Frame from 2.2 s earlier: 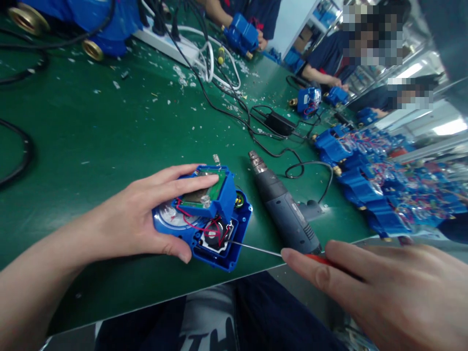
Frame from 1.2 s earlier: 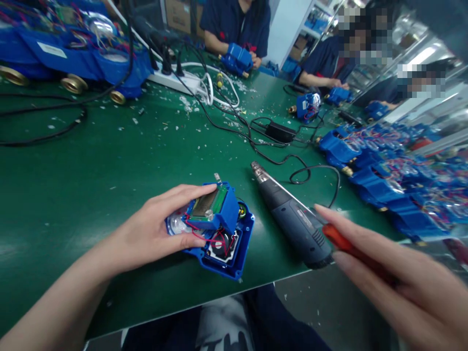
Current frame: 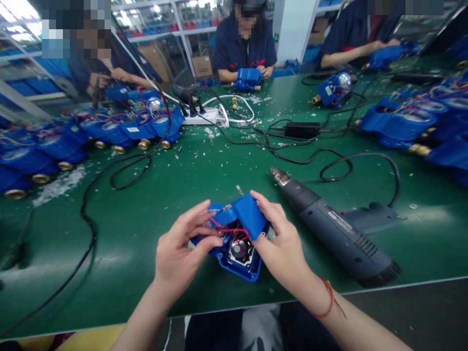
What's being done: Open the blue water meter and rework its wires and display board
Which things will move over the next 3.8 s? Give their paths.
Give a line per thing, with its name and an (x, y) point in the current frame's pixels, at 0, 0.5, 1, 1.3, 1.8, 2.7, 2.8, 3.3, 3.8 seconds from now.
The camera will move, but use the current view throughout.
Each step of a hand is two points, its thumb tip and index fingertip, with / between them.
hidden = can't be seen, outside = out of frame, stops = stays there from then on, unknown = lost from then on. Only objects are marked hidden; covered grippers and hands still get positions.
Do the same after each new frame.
display board in blue holder: (240, 215) (245, 202) (231, 212) (232, 205) (225, 216) (223, 217) (222, 220) (221, 225) (222, 220)
orange-handled screwdriver: hidden hidden hidden hidden (271, 217) (296, 219) (301, 234) (273, 218) (267, 231)
left hand: (217, 234)/(208, 208) (208, 220)/(211, 204) (239, 231)/(227, 186) (232, 213)/(225, 182) (225, 228)/(226, 199) (230, 239)/(218, 201) (230, 241)/(218, 201) (228, 242)/(218, 200) (224, 235)/(220, 195)
right hand: (249, 227)/(248, 194) (246, 211)/(253, 185) (239, 222)/(238, 185) (257, 214)/(252, 192) (267, 226)/(263, 212) (300, 222)/(294, 225) (314, 243)/(304, 241) (277, 223)/(271, 217) (398, 215)/(369, 196)

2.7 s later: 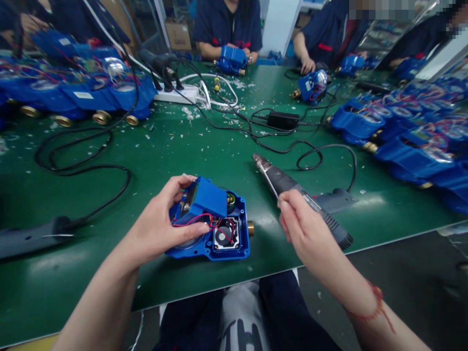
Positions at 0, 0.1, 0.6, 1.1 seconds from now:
orange-handled screwdriver: (279, 199) (284, 211) (255, 201) (250, 213)
right hand: (280, 204)/(274, 208) (292, 221)/(283, 221) (258, 207)/(252, 202) (353, 198)/(334, 183)

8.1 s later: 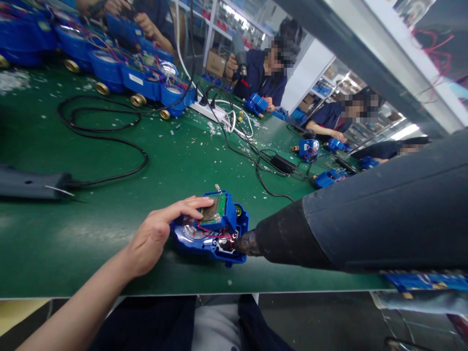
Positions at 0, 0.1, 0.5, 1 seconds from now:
left hand: (161, 228)/(204, 220) (162, 228)/(204, 219) (161, 228)/(204, 220) (183, 224)/(202, 223)

